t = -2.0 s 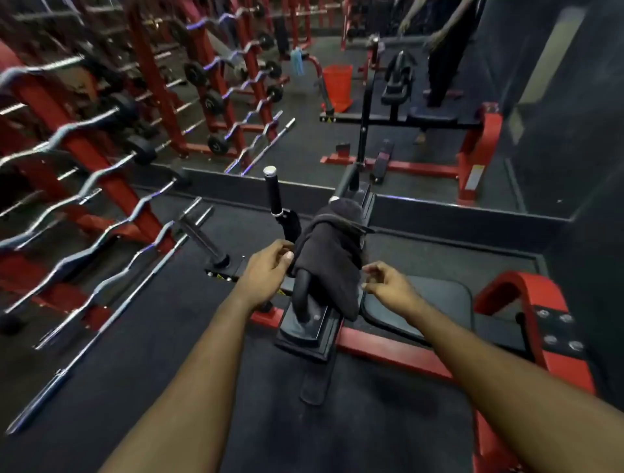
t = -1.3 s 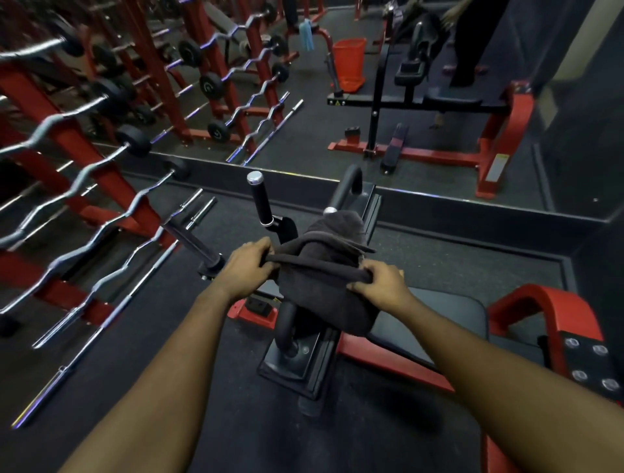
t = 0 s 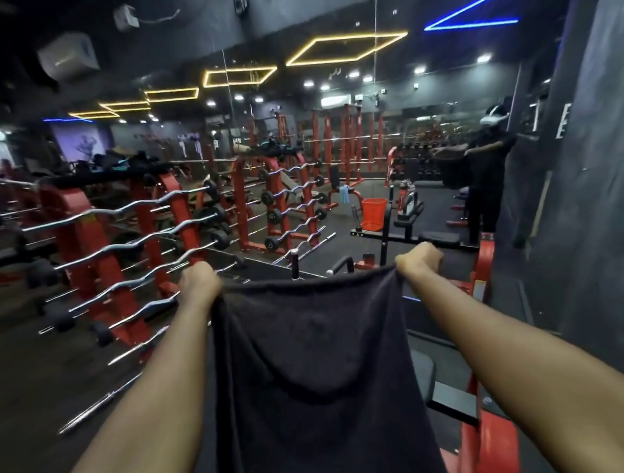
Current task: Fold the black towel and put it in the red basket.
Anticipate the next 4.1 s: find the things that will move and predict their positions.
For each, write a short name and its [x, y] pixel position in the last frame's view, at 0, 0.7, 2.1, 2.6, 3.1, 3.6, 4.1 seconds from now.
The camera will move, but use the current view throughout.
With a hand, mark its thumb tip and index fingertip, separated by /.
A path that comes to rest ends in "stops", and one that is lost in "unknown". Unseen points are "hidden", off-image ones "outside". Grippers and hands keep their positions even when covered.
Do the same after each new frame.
black towel: [317, 375] [330, 351] [404, 324] [398, 351] [372, 339] [249, 334] outside
left hand: [213, 284]/[204, 280] [301, 259]/[311, 245] [376, 336]/[375, 338] [376, 347]/[360, 344] [355, 332]/[346, 336] [218, 338]/[207, 346] outside
right hand: [400, 264]/[409, 264] [321, 287]/[323, 271] [441, 345]/[442, 348] [420, 350]/[429, 348] [387, 335]/[390, 340] [271, 321]/[272, 322] outside

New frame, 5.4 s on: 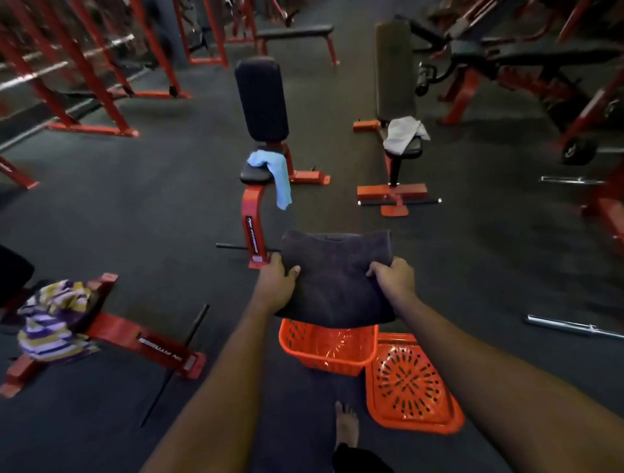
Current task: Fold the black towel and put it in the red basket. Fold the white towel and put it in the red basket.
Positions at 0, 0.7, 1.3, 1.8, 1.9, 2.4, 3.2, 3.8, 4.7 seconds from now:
black towel: [336, 278] [314, 288] hidden hidden hidden hidden hidden hidden hidden
left hand: [296, 269]/[285, 264] [269, 254]/[263, 254] outside unknown
right hand: [367, 273]/[371, 271] [317, 250]/[319, 258] outside outside outside unknown

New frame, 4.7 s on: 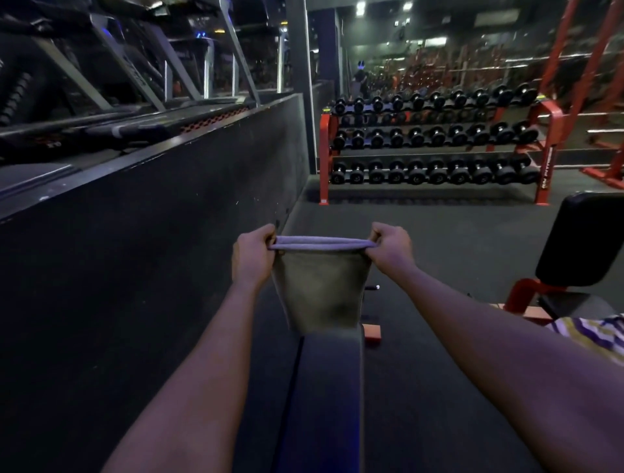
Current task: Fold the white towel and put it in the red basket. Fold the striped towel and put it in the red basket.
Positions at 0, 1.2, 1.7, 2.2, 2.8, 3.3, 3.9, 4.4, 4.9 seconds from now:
white towel: [322, 285] outside [385, 445] outside outside outside outside outside hidden
left hand: [270, 250]/[264, 248] [309, 455]/[299, 457] [350, 409]/[342, 403] outside unknown
right hand: [372, 251]/[376, 250] [355, 466]/outside [422, 448]/[424, 446] outside unknown

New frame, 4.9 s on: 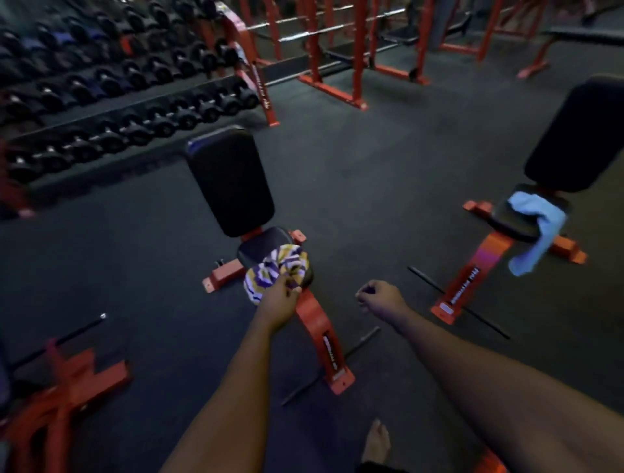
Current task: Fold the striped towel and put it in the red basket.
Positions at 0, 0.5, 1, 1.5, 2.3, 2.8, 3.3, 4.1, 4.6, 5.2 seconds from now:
purple, yellow and white striped towel: [275, 271] [275, 271] [279, 276] [272, 250] [315, 149] [326, 123] [331, 113] [306, 153] [328, 149] [440, 248]
left hand: [298, 290]/[294, 288] [250, 235]/[246, 235] [266, 253]/[265, 253] [254, 234]/[251, 228] [302, 121]/[296, 112] [274, 109]/[279, 108] [270, 92]/[276, 94] [310, 91]/[315, 95] [300, 130]/[324, 118] [415, 187]/[417, 179]
right hand: [357, 298]/[359, 301] [292, 244]/[294, 244] [294, 256]/[316, 257] [301, 221]/[301, 223] [337, 113]/[351, 114] [390, 82]/[393, 86] [439, 57]/[448, 53] [311, 104]/[316, 106] [333, 95]/[332, 94] [525, 260]/[528, 256]

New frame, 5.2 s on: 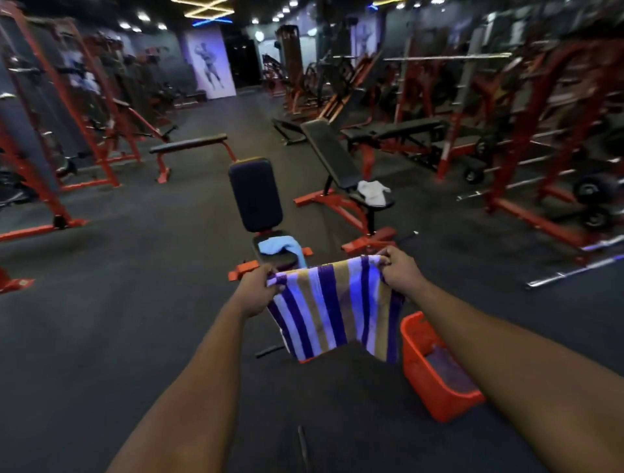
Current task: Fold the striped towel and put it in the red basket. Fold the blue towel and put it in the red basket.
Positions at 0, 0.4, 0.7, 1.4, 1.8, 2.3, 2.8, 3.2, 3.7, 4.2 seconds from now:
purple, yellow and white striped towel: [334, 307] [463, 320] [493, 326] [471, 349] [458, 338] [443, 339] [443, 339] hidden hidden hidden
light blue towel: [286, 247] [286, 247] [286, 247] [286, 247] [286, 247] [286, 247] [286, 247] [286, 247] [285, 249] [287, 226]
left hand: [281, 288]/[275, 282] [419, 290]/[414, 285] [455, 296]/[450, 292] [450, 333]/[445, 334] [436, 314]/[430, 314] [384, 263]/[379, 264] [304, 239]/[300, 241] [273, 229]/[271, 231] [278, 243]/[272, 232] [278, 210]/[277, 203]
right hand: [380, 266]/[376, 263] [517, 283]/[509, 281] [537, 292]/[534, 291] [497, 313]/[495, 316] [471, 305]/[466, 305] [419, 255]/[415, 255] [345, 231]/[343, 228] [304, 224]/[302, 223] [287, 244]/[287, 241] [283, 207]/[282, 205]

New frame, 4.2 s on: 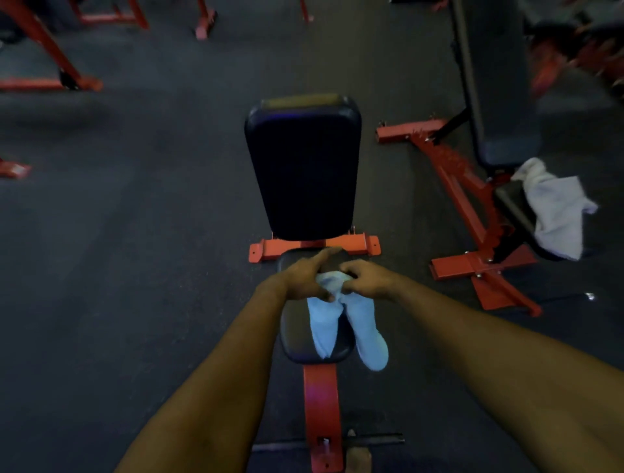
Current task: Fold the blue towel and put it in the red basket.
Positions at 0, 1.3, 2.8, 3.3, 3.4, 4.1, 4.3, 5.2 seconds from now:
light blue towel: [343, 312] [232, 265] [271, 286] [279, 309] [272, 292] [269, 338] [266, 323] [321, 306]
left hand: [331, 298]/[335, 257] outside outside outside/[125, 56] outside/[172, 46] [108, 83]/outside [95, 75]/[108, 44] [142, 178]/[171, 174]
right hand: [345, 290]/[345, 287] [487, 273]/[498, 270] [607, 119]/outside [246, 124]/[221, 99] [234, 127]/[240, 83] [163, 204]/[201, 124] [228, 206]/[207, 153] [596, 207]/[505, 192]

